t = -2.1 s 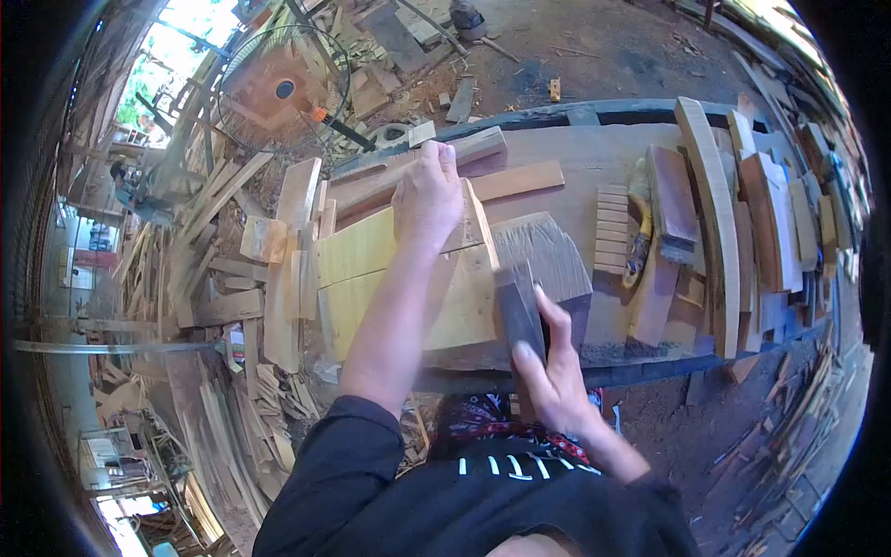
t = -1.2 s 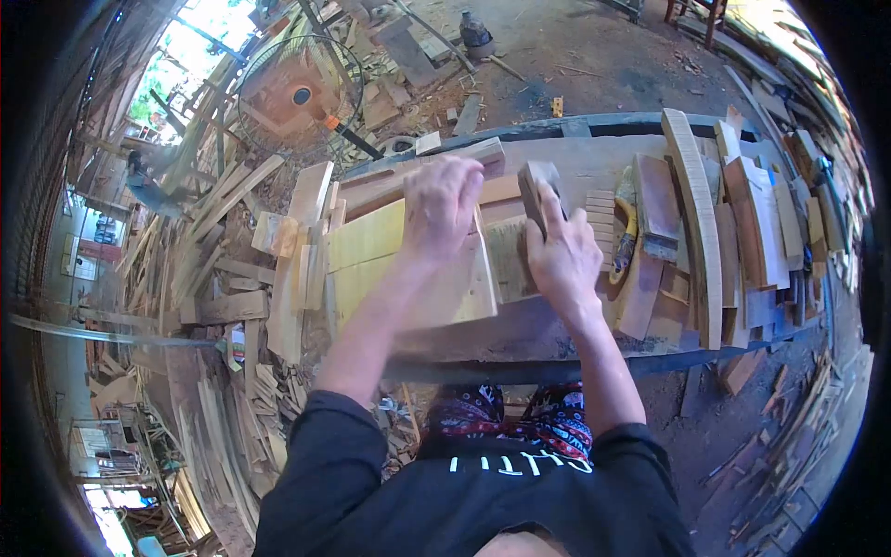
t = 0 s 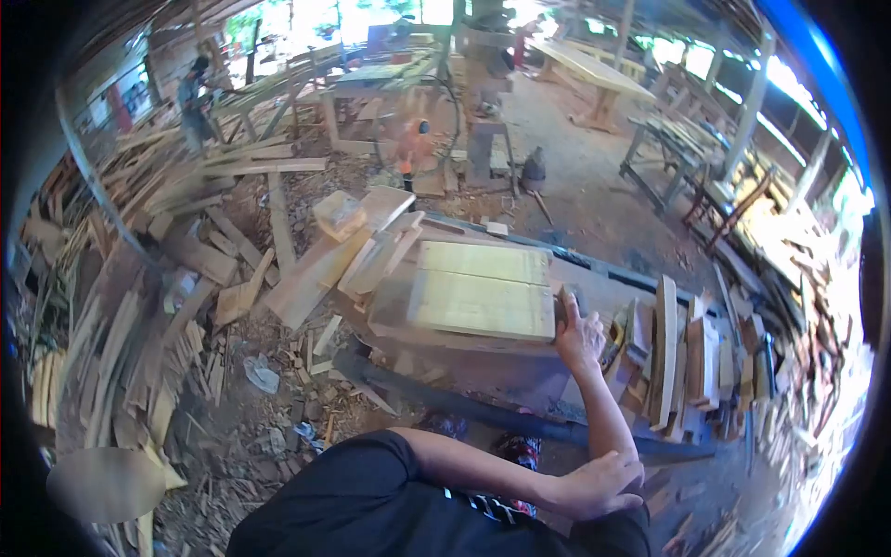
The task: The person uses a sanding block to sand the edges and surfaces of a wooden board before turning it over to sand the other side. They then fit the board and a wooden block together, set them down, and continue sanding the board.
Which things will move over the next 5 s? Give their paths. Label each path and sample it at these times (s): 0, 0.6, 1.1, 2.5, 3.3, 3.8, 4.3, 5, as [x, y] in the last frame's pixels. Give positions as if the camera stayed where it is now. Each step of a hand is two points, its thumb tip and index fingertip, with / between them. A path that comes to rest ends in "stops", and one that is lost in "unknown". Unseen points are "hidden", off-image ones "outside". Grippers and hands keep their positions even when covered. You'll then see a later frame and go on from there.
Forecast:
dark sanding block: [568, 309] [571, 298] [581, 312] [603, 341] stops
left hand: [637, 500]/[633, 485] [579, 507]/[588, 527] [587, 491]/outside [672, 509]/[660, 506] outside outside outside [512, 469]/[521, 459]
right hand: [563, 325]/[571, 296] [568, 312]/[573, 298] [565, 322]/[568, 303] [595, 343]/[604, 320] [654, 279]/[658, 269] [660, 280]/[662, 255] [482, 396]/[485, 376] [387, 425]/[386, 404]

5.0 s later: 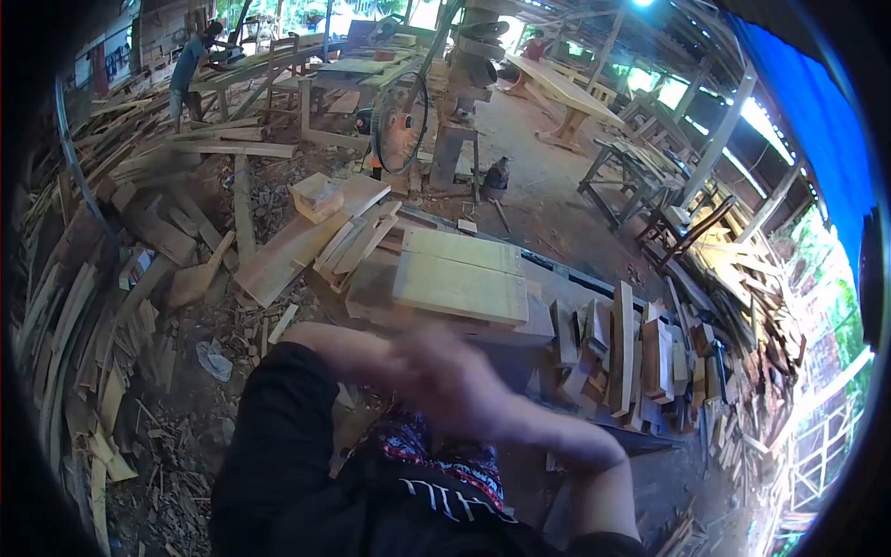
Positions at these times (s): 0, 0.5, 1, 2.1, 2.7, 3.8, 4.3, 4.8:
left hand: [487, 451]/[494, 441] [500, 406]/[506, 399] [448, 442]/[452, 439] [440, 268]/[438, 262] [516, 319]/[516, 314] [528, 312]/[531, 299] [528, 299]/[517, 266] [523, 296]/[513, 266]
right hand: [404, 380]/[403, 359] [306, 383]/[318, 367] [207, 435]/[214, 417] [266, 493]/[293, 482] [242, 470]/[218, 437] [571, 340]/[586, 331] [557, 349]/[584, 329] [560, 340]/[577, 327]

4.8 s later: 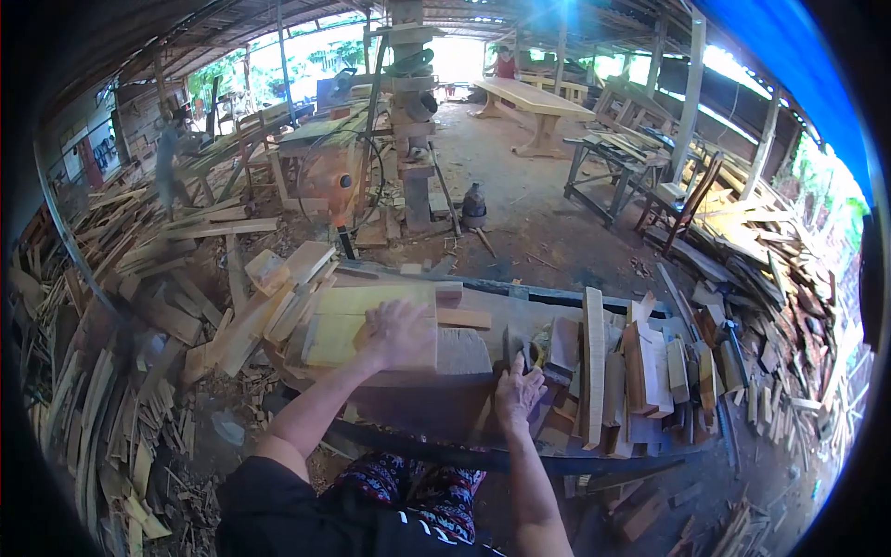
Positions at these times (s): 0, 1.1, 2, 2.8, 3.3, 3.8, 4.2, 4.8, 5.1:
dark sanding block: [514, 356] [376, 381] [365, 376] [458, 387] [445, 301] [451, 304] [454, 321] stops
left hand: [430, 338]/[419, 307] [385, 382]/[381, 345] [380, 381]/[391, 351] [423, 280]/[420, 270] [428, 279]/[419, 288] [429, 276]/[421, 286] [430, 277]/[422, 288] [428, 278]/[421, 289] [440, 284]/[428, 292]
right hand: [504, 373]/[523, 355] [392, 417]/[415, 399] [360, 409]/[407, 373] [462, 386]/[483, 369] [441, 318]/[457, 304] [444, 325]/[463, 299] [449, 346]/[477, 323] [446, 345]/[469, 329] [446, 343]/[468, 328]

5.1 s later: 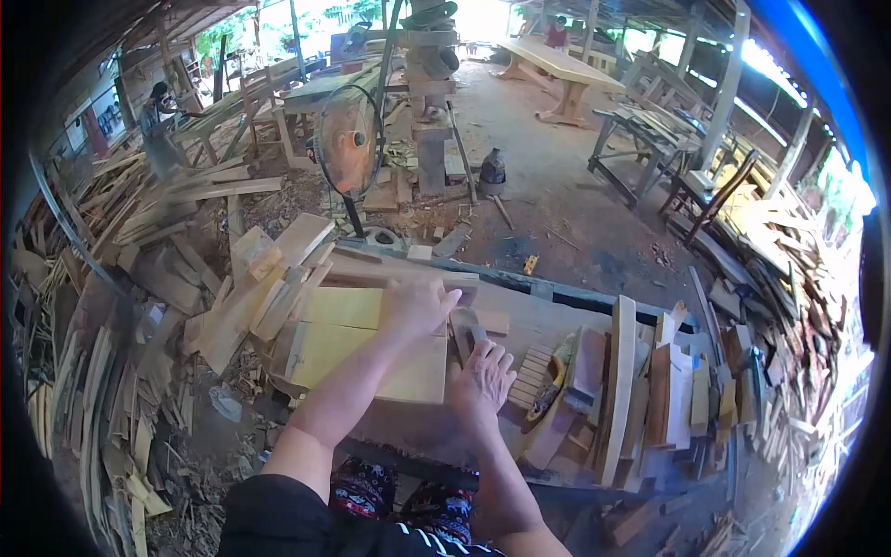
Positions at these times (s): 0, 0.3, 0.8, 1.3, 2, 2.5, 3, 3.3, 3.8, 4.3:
dark sanding block: [468, 338] [469, 338] [471, 341] [472, 336] [472, 343] [472, 344] [469, 342] [471, 340] [474, 340] [483, 298]
left hand: [454, 292]/[438, 298] [458, 286]/[443, 276] [456, 382]/[441, 332] [446, 399]/[446, 355] [450, 297]/[446, 285] [457, 336]/[446, 296] [405, 444]/[406, 400] [354, 359]/[331, 314] [340, 324]/[306, 289] [302, 371]/[280, 355]
right hand: [456, 364]/[484, 348] [459, 364]/[489, 345] [461, 362]/[489, 348] [463, 356]/[491, 345] [458, 361]/[489, 348] [458, 364]/[490, 345] [458, 361]/[488, 347] [457, 362]/[489, 346] [456, 369]/[491, 342] [467, 295]/[489, 301]

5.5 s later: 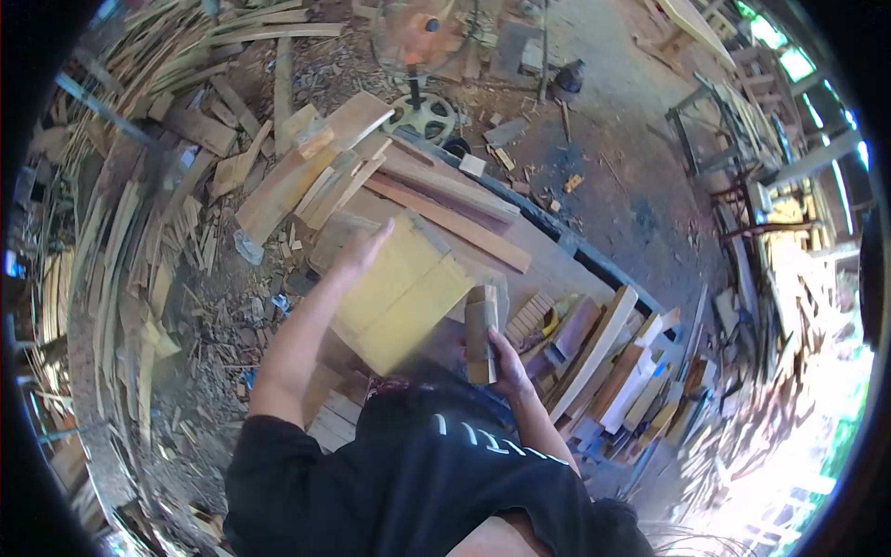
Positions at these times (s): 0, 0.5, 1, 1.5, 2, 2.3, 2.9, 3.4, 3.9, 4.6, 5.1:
pale yellow wooden board: [397, 292] [408, 282] [423, 279] [421, 276] [420, 275] [419, 273] [413, 280] [413, 280] [421, 276] [420, 283] [414, 287]
dark sanding block: [482, 334] [514, 343] [494, 323] [499, 298] [504, 309] [516, 307] [458, 372] [425, 416] [480, 369] [487, 322] [515, 339]
left hand: [387, 220]/[380, 247] [453, 236]/[437, 238] [484, 251]/[478, 247] [483, 249]/[476, 246] [486, 259]/[480, 239] [485, 262]/[480, 237] [452, 389]/[473, 360] [424, 426]/[440, 406] [482, 248]/[471, 234] [496, 243]/[478, 248] [528, 304]/[536, 293]
right hand: [495, 328]/[470, 332] [524, 343]/[500, 342] [497, 322]/[494, 321] [494, 303]/[509, 300] [514, 317]/[502, 310] [525, 329]/[510, 303] [429, 402]/[481, 370] [422, 430]/[442, 407] [475, 376]/[500, 365] [478, 337]/[501, 320] [519, 361]/[522, 335]

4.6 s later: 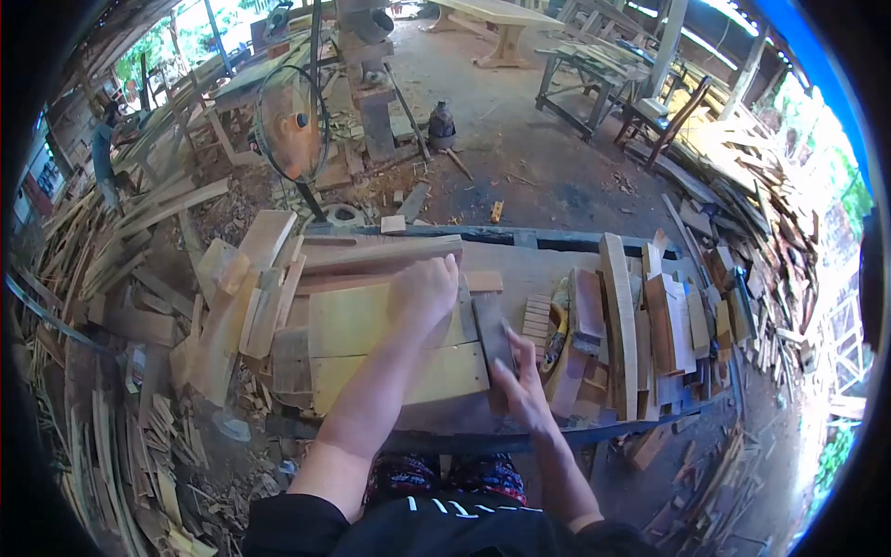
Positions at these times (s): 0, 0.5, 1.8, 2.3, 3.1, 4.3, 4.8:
dark sanding block: [494, 344] [537, 339] [517, 418] [515, 444] [508, 397] [497, 338] [506, 388]
left hand: [451, 257]/[437, 279] [524, 283]/[524, 276] [547, 417]/[533, 343] [541, 426]/[525, 371] [454, 261]/[439, 273] [442, 259]/[433, 267] [444, 259]/[434, 270]
right hand: [495, 365]/[507, 333] [558, 355]/[541, 331] [531, 447]/[550, 391] [523, 459]/[513, 428] [506, 413]/[526, 383] [490, 356]/[506, 329] [492, 390]/[511, 365]

